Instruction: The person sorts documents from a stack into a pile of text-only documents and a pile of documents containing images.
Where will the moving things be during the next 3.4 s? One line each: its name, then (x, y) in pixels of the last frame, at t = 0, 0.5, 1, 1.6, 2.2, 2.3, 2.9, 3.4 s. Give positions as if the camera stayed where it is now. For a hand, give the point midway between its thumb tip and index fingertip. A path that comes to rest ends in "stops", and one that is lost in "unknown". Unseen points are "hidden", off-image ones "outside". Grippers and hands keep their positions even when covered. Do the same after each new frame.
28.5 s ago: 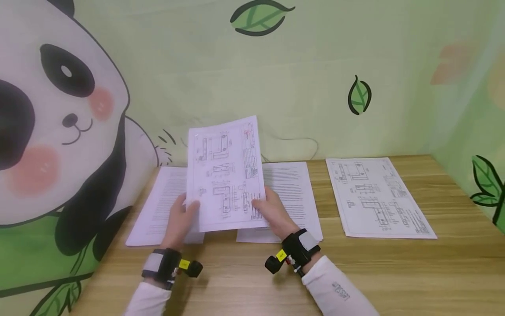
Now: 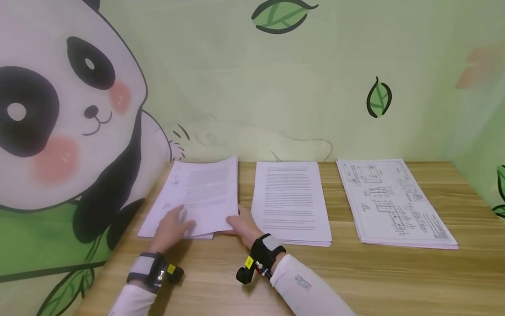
partly filled text sheet: (207, 197) (216, 177) (252, 163) (289, 187) (289, 200) stops
left hand: (191, 208) (187, 190) (216, 180) (251, 193) (254, 204) (254, 205) (245, 202) (206, 186)
right hand: (227, 208) (243, 194) (280, 181) (310, 196) (314, 207) (315, 209) (312, 197) (284, 181)

